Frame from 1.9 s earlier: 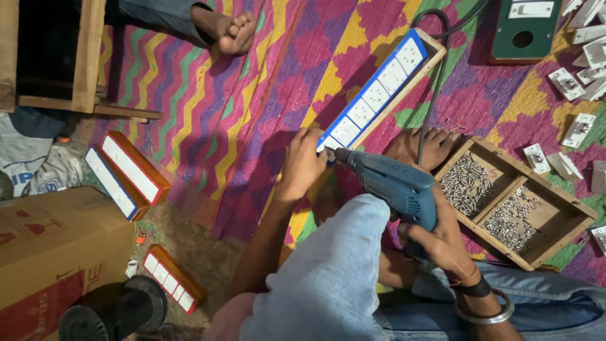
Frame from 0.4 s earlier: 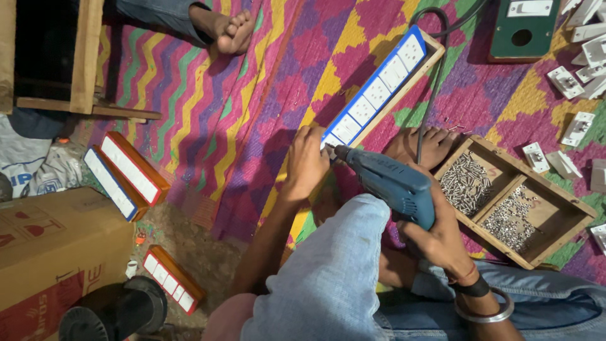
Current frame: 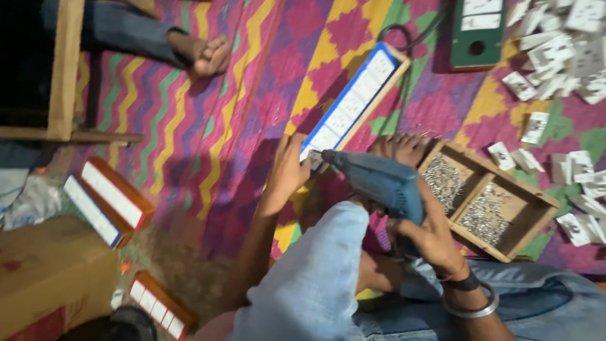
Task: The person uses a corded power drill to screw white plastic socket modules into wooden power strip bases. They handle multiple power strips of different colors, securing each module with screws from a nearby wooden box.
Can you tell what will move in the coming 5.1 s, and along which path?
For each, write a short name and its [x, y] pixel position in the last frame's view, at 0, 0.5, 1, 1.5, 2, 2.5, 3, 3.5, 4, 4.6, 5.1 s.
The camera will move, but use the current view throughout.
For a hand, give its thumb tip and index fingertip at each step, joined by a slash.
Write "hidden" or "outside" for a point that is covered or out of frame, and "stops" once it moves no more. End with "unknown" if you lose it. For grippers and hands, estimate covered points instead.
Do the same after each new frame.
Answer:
teal corded power drill: [383, 183] outside [566, 159] [575, 166] [543, 143] [558, 222] outside [594, 219] [598, 195] [550, 163] [465, 147]
narrow blue power strip with wooden base: [352, 104] [359, 111] [352, 108] [357, 103] [315, 35] outside outside outside outside hidden hidden
green faceplate with white sockets: [478, 24] [478, 24] [478, 24] [478, 24] [478, 24] [478, 24] [478, 24] [478, 24] [439, 18] [379, 87] [388, 68]
wooden base of the green power strip: [473, 68] [473, 68] [473, 68] [473, 68] [473, 68] [473, 68] [473, 68] [473, 68] [448, 14] [380, 99] [362, 69]
left hand: [309, 155]/[306, 137] [313, 129]/[310, 127] [320, 135]/[310, 128] [337, 164]/[325, 116] [328, 102]/[308, 57] outside outside outside [405, 73]/[435, 11] [393, 115]/[383, 65] [392, 88]/[390, 58]
right hand: [393, 224]/[400, 171] [587, 203]/outside [548, 195]/[574, 164] [557, 202]/[592, 169] [527, 167]/[555, 146] [472, 220]/[467, 211] [440, 215]/[432, 214] [434, 192]/[439, 188] [556, 225]/[590, 203] [504, 201]/[573, 169] [439, 188]/[476, 157]

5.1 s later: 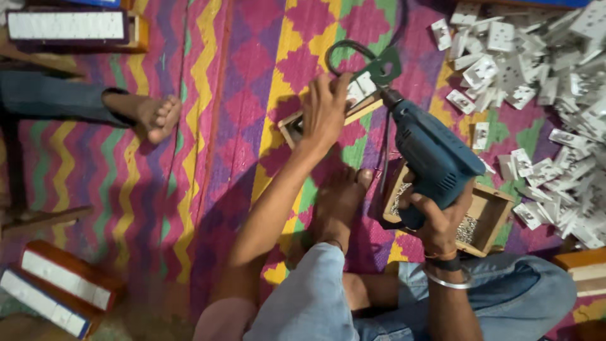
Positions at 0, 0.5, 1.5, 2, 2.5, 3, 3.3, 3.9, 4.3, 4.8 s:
teal corded power drill: [434, 156] [421, 158] [409, 159] [397, 170] [397, 165] [389, 176] [388, 175] [376, 186] [371, 182] [364, 189]
green faceplate with white sockets: [352, 92] [346, 91] [352, 95] [345, 99] [346, 94] [341, 100] [340, 99] [338, 105] [335, 105] [341, 107]
left hand: [350, 101]/[344, 74] [347, 105]/[353, 80] [345, 106]/[354, 78] [336, 116]/[339, 94] [332, 116]/[337, 89] [324, 124]/[323, 107] [323, 125]/[323, 106] [316, 132]/[316, 113] [316, 130]/[315, 111] [304, 142]/[301, 124]
right hand: [420, 197]/[443, 163] [406, 201]/[426, 168] [395, 196]/[425, 157] [385, 210]/[414, 168] [386, 206]/[413, 167] [381, 216]/[400, 181] [380, 213]/[397, 180] [372, 225]/[396, 180] [368, 222]/[393, 174] [364, 230]/[385, 181]

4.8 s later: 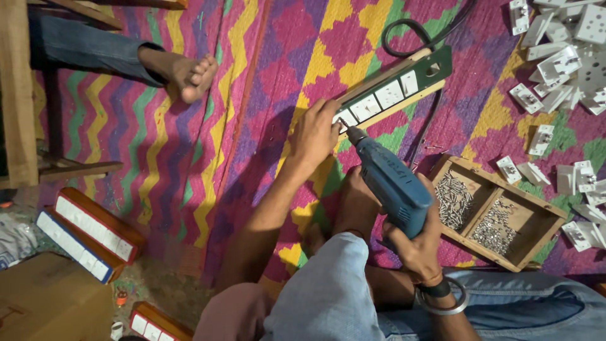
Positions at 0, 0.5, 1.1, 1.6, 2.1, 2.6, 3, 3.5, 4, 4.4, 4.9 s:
teal corded power drill: [394, 184] [381, 184] [415, 186] [541, 179] [523, 173] [477, 145] [481, 149] [482, 149] [479, 162] [466, 163] [457, 174]
green faceplate with white sockets: [388, 94] [382, 93] [389, 92] [398, 68] [367, 92] [374, 84] [376, 88] [371, 90] [383, 89] [380, 88] [380, 93]
left hand: [336, 126]/[336, 106] [334, 122]/[335, 104] [343, 120]/[340, 101] [429, 28]/[433, 5] [324, 120]/[316, 102] [400, 74]/[405, 44] [400, 80]/[406, 54] [401, 82]/[408, 59] [390, 97]/[403, 63] [384, 95]/[393, 69] [372, 108]/[387, 76]
right hand: [388, 226]/[419, 178] [380, 219]/[407, 174] [407, 226]/[443, 178] [506, 214]/[548, 184] [494, 205]/[525, 172] [456, 182]/[487, 146] [462, 184]/[487, 146] [464, 186]/[481, 153] [454, 197]/[481, 163] [447, 197]/[468, 161] [438, 208]/[457, 174]

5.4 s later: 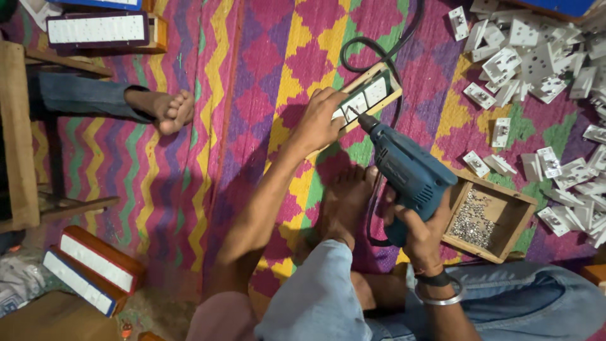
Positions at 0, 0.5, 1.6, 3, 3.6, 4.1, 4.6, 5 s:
teal corded power drill: [412, 172] [399, 186] [381, 190] [515, 174] [507, 157] [501, 147] [525, 150] [536, 159]
green faceplate with white sockets: [345, 110] [339, 117] [341, 117] [353, 109] [310, 103] [52, 12] [81, 1] [81, 1]
wooden base of the green power strip: [354, 120] [354, 120] [354, 120] [363, 122] [326, 115] [67, 4] [118, 30] [118, 30]
blue socket faceplate with round hole: [554, 6] [554, 6] [554, 6] [554, 6] [554, 6] [554, 6] [554, 6] outside
wooden base of the blue round-hole power strip: [524, 9] [524, 9] [524, 9] [524, 9] [524, 9] [524, 9] [524, 9] [505, 9]
left hand: [339, 117]/[346, 94] [326, 131]/[328, 110] [314, 137]/[314, 115] [318, 118]/[319, 101] [316, 140]/[296, 97] [106, 20]/[69, 33] outside outside
right hand: [401, 206]/[416, 175] [393, 224]/[406, 189] [377, 232]/[392, 191] [490, 206]/[529, 175] unknown

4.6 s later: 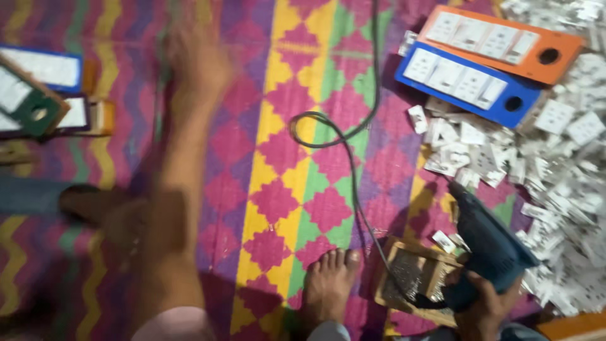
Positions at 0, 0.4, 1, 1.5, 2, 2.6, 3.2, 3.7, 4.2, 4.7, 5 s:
teal corded power drill: [490, 244] [504, 261] [489, 291] [473, 268] [428, 272] [397, 254] [379, 272] [374, 268] [360, 278] [358, 277] [363, 281]
blue socket faceplate with round hole: [466, 84] [468, 81] [309, 203] [316, 169] [323, 189] [323, 187] [318, 197] [319, 193] [316, 199] [323, 191] [319, 199]
wooden base of the blue round-hole power strip: [459, 104] [454, 104] [316, 217] [327, 213] stops
left hand: [234, 42]/outside [436, 77]/[475, 42] [306, 224]/[287, 186] [325, 197]/[282, 168] [328, 189]/[319, 169] [327, 181]/[329, 166] [312, 200]/[313, 178] [312, 198]/[310, 182] [296, 215]/[291, 197] [307, 211]/[302, 194] [295, 221]/[292, 199]
right hand: [474, 275]/[497, 251] [482, 292]/[505, 264] [463, 328]/[498, 292] [458, 313]/[473, 276] [411, 312]/[428, 277] [384, 293]/[400, 264] [367, 311]/[394, 267] [367, 309]/[391, 263] [358, 328]/[380, 277] [358, 320]/[382, 273] [359, 327]/[384, 278]

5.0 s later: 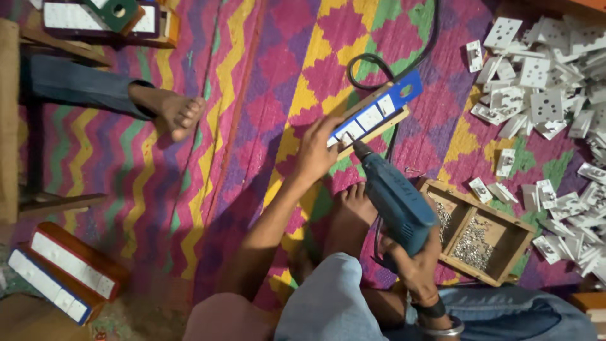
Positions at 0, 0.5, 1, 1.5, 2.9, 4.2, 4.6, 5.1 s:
teal corded power drill: [399, 202] [395, 198] [384, 213] [383, 212] [492, 201] [454, 187] [442, 191] [431, 204]
blue socket faceplate with round hole: [367, 118] [371, 111] [369, 122] [369, 122] [350, 120] [352, 127] [356, 127] [349, 135]
left hand: [338, 145]/[340, 120] [344, 142]/[344, 119] [327, 154]/[324, 141] [328, 154]/[323, 141] [321, 129]/[318, 98] [377, 124]/[385, 102] [368, 133]/[379, 105] [359, 141]/[361, 119]
right hand: [388, 242]/[420, 202] [387, 237]/[420, 195] [380, 252]/[406, 205] [380, 250]/[406, 204] [471, 235]/[496, 205] [437, 219]/[450, 192] [427, 224]/[443, 196] [421, 238]/[433, 204]

